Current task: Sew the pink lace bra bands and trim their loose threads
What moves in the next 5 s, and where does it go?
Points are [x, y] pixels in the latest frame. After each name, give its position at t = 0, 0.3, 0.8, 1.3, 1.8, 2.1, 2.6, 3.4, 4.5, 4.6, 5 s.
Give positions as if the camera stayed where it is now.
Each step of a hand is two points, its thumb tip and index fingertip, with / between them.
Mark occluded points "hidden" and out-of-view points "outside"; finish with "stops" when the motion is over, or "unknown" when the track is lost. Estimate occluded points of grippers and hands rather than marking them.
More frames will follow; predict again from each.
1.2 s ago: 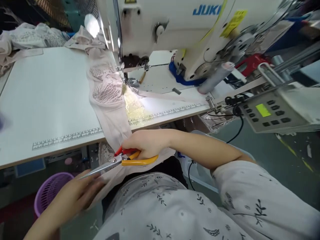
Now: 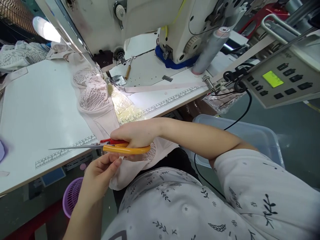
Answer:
orange and red handled scissors: [105, 147] [105, 153] [108, 150] [149, 170] [144, 170] [147, 167] [150, 175] [184, 131] [154, 154] [145, 164] [141, 162]
pink lace bra: [131, 167] [132, 168] [132, 169] [127, 172] [126, 175] [128, 174] [131, 179] [130, 172] [140, 170] [137, 174] [133, 176]
left hand: [120, 159]/[118, 166] [121, 159]/[121, 159] [118, 163]/[119, 163] [116, 162]/[116, 168] [117, 162]/[116, 170] [120, 165]/[120, 171] [143, 184]/[142, 180] [120, 173]/[124, 171] [136, 168]/[138, 172] [136, 167]/[137, 174] [131, 167]/[130, 175]
right hand: [123, 157]/[123, 148] [122, 156]/[124, 148] [120, 159]/[123, 148] [146, 187]/[156, 171] [137, 191]/[151, 173] [137, 180]/[152, 169] [142, 190]/[151, 179] [172, 137]/[177, 138] [152, 163]/[143, 155] [151, 169]/[138, 161] [151, 167]/[143, 162]

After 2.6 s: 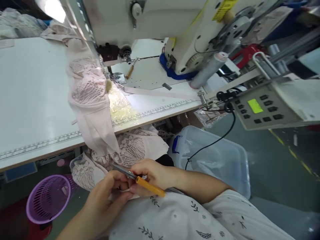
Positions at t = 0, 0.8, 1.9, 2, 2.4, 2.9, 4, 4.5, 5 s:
orange and red handled scissors: [138, 180] [176, 140] [146, 159] [134, 168] [130, 166] [143, 162] [132, 143] [127, 145] [125, 160]
pink lace bra: [118, 183] [117, 175] [129, 174] [125, 178] [120, 180] [112, 181] [125, 179] [124, 179] [119, 170]
left hand: [130, 190]/[129, 185] [106, 175]/[110, 173] [125, 171]/[125, 175] [125, 171]/[124, 178] [119, 170]/[116, 178] [85, 179]/[91, 169] [119, 161]/[118, 152] [119, 157]/[123, 158] [104, 153]/[101, 154]
right hand: [128, 196]/[138, 185] [165, 143]/[169, 146] [142, 168]/[135, 159] [140, 174]/[128, 164] [139, 171]/[133, 166] [139, 169]/[142, 165] [116, 163]/[124, 149] [110, 160]/[121, 147] unknown

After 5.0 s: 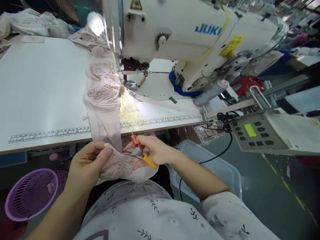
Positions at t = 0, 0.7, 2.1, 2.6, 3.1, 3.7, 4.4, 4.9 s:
orange and red handled scissors: [129, 160] [121, 174] [158, 169] [170, 159] [163, 162] [151, 168] [152, 163] [151, 164]
pink lace bra: [122, 168] [108, 175] [101, 179] [106, 169] [115, 174] [120, 177] stops
left hand: [112, 149]/[108, 150] [97, 154]/[91, 152] [63, 165]/[57, 170] unknown

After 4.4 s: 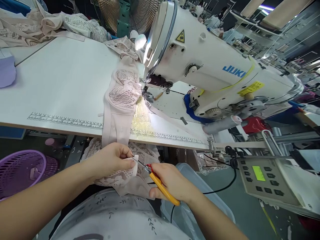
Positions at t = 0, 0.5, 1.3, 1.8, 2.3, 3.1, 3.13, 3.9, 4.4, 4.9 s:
orange and red handled scissors: [154, 177] [153, 177] [148, 177] [147, 172] [148, 175] [145, 177] [145, 177] [148, 178] [144, 178] [143, 180]
pink lace bra: [122, 181] [123, 180] [123, 179] [122, 179] [125, 177] [129, 175] stops
left hand: [137, 164]/[131, 166] [137, 165]/[132, 165] [136, 163]/[128, 161] [135, 164]/[125, 163] [131, 163]/[121, 165] [129, 167]/[122, 167] [128, 166]/[121, 167] [127, 167]/[123, 168] [127, 168]/[122, 169] [127, 169]/[122, 170]
right hand: [148, 198]/[158, 179] [143, 190]/[156, 182] [137, 189]/[152, 182] [136, 179]/[150, 179] [140, 189]/[153, 179] [145, 183]/[153, 182] [145, 182]/[154, 182] [149, 183]/[156, 181] [143, 183]/[152, 179] [138, 189]/[149, 180]

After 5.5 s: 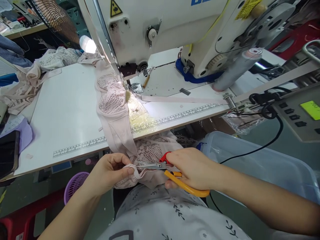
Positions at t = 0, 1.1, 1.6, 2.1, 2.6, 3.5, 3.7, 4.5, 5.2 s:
orange and red handled scissors: [167, 169] [166, 173] [168, 172] [165, 171] [166, 172] [148, 168] [140, 163] [149, 169] [176, 176]
pink lace bra: [140, 178] [141, 178] [141, 179] [141, 178] [141, 179] [133, 178] [129, 179] [131, 176] [125, 176]
left hand: [136, 168]/[131, 171] [139, 169]/[132, 171] [139, 170]/[133, 173] [137, 171]/[132, 174] [137, 171]/[133, 174] [133, 168]/[131, 170] [128, 171]/[126, 173] [117, 162]/[112, 165] [102, 163]/[94, 160]
right hand: [163, 182]/[175, 170] [162, 181]/[174, 174] [164, 186]/[176, 175] [164, 179]/[174, 172] [164, 178]/[173, 173] [134, 185]/[143, 166] [123, 183]/[137, 168] [150, 176]/[152, 172] [177, 171]/[178, 176]

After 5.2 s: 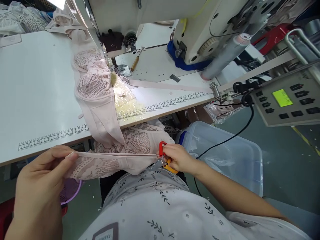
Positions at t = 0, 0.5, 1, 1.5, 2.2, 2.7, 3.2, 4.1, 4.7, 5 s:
orange and red handled scissors: [162, 162] [185, 156] [171, 140] [170, 139] [169, 137] [167, 140] [169, 143] [170, 138] [163, 154] [163, 155]
pink lace bra: [110, 165] [120, 182] [119, 162] [121, 160] [125, 160] [132, 157] [138, 158] [148, 155] [145, 154] [143, 154]
right hand: [163, 157]/[164, 162] [169, 163]/[170, 160] [159, 145]/[165, 145] [158, 144]/[163, 144] [160, 145]/[163, 143] [160, 144]/[166, 145] [160, 147]/[167, 146] [164, 149]/[163, 146] [162, 156]/[167, 157] [165, 159]/[169, 158]

